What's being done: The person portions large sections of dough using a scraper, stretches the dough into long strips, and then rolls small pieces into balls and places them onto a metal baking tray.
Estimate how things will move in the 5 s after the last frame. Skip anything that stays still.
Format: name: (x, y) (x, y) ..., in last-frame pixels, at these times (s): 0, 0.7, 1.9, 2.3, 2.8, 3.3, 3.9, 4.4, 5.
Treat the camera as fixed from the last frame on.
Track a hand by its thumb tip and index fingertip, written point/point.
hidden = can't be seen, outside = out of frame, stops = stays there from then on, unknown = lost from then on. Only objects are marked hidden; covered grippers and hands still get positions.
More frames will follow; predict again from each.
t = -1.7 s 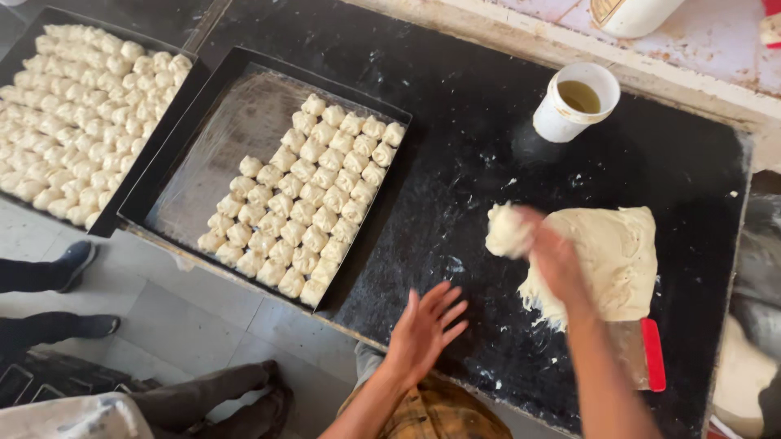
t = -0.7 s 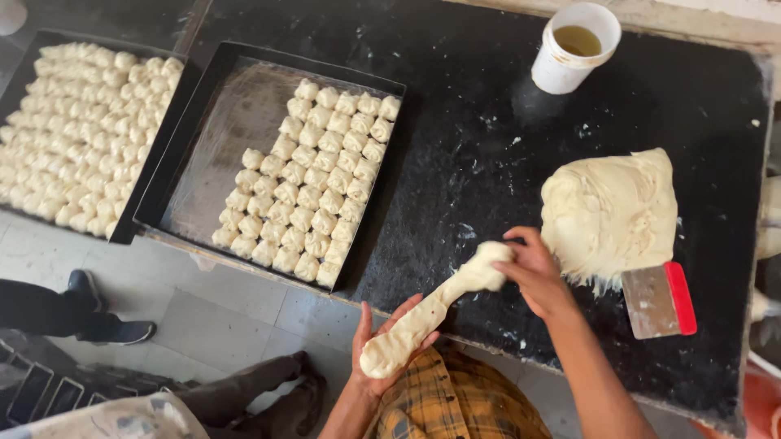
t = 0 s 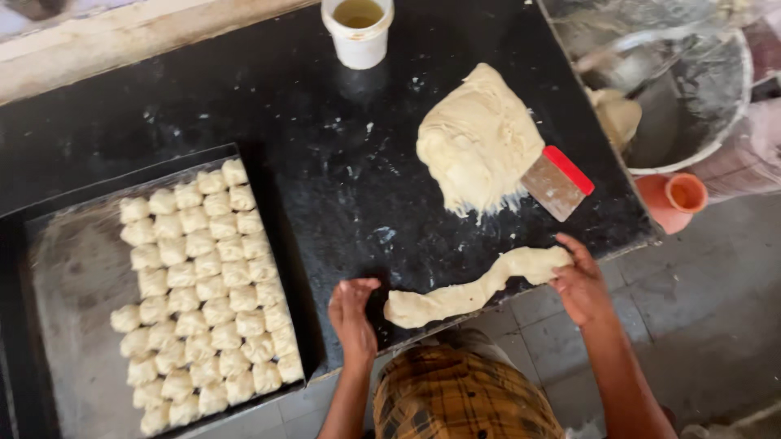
long dough strip: (478, 290) (482, 275) (522, 257) (534, 253) (534, 256) (517, 265) (506, 275) (505, 274) (512, 263)
metal dough scraper with red handle: (556, 183) (556, 183) (556, 183) (556, 183) (556, 183) (556, 183) (556, 183) (558, 168) (662, 196)
left hand: (343, 284)/(369, 283) (560, 296)/(564, 247) (587, 284)/(599, 238) (578, 289)/(567, 248) (425, 295)/(399, 286) (385, 312)/(380, 306) (355, 325)/(354, 314) (352, 313)/(348, 309) (350, 304)/(347, 305)
right hand: (559, 272)/(561, 237) (604, 235)/(602, 218) (669, 207)/(683, 181) (609, 277)/(614, 211) (531, 320)/(535, 244) (447, 367)/(447, 299) (395, 388)/(367, 320) (544, 186)/(609, 137) (675, 196)/(697, 176)

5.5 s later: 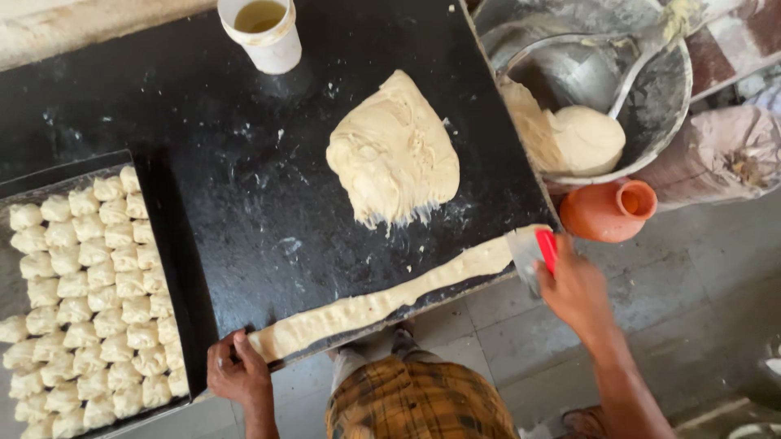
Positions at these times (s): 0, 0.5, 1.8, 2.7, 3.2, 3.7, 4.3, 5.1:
metal dough scraper with red handle: (532, 256) (499, 276) (410, 322) (335, 347) (300, 349) (272, 333) (294, 238) (294, 238)
small dough piece: hidden hidden hidden hidden hidden hidden (260, 355) (298, 344)
left hand: (238, 334)/(240, 335) (239, 329)/(236, 326) (248, 335)/(238, 322) (242, 346)/(234, 328) (245, 350)/(237, 329) (256, 350)/(246, 337) (263, 352)/(262, 336) (296, 341)/(294, 324)
right hand: (539, 267)/(554, 245) (504, 283)/(522, 261) (417, 331)/(434, 306) (348, 338)/(365, 308) (316, 352)/(330, 325) (291, 332)/(306, 309) (338, 243)/(340, 229) (391, 236)/(387, 230)

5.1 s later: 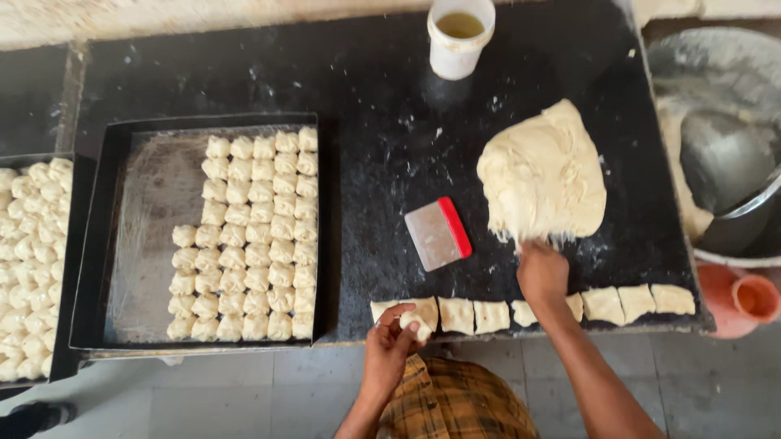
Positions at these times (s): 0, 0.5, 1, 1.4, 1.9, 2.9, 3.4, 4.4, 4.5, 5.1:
small dough piece: (415, 326) (434, 303) (439, 318) (441, 318) (468, 308) (450, 299) (248, 195) (203, 208) stops
small dough piece: (384, 311) (384, 311) (384, 311) (384, 311) (384, 311) (384, 311) (384, 311) (382, 314) (390, 329) (412, 322)
left hand: (416, 323)/(414, 306) (424, 306)/(435, 286) (433, 320)/(439, 296) (438, 319)/(452, 304) (465, 324)/(460, 291) (443, 299)/(431, 261) (246, 324)/(250, 300) (327, 303)/(340, 288) (357, 315)/(363, 300) (415, 324)/(414, 310)
right hand: (521, 251)/(518, 244) (446, 308)/(443, 291) (435, 314)/(432, 308) (441, 329)/(445, 320) (476, 309)/(472, 297) (464, 298)/(442, 275) (250, 199)/(239, 183) (391, 332)/(396, 319) (397, 339)/(401, 321) (550, 242)/(551, 231)

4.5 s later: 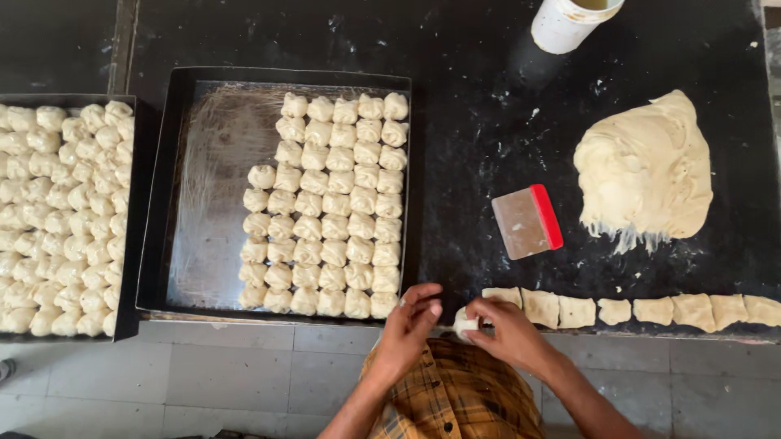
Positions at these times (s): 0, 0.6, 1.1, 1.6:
small dough piece: (465, 323) (496, 319) (475, 309) (479, 287)
left hand: (437, 307)/(438, 291) (494, 321)/(491, 306) (472, 311)/(464, 293) (478, 290)/(478, 274)
right hand: (466, 332)/(472, 315) (639, 248)/(641, 237) (606, 225)/(606, 219) (544, 305)/(545, 271)

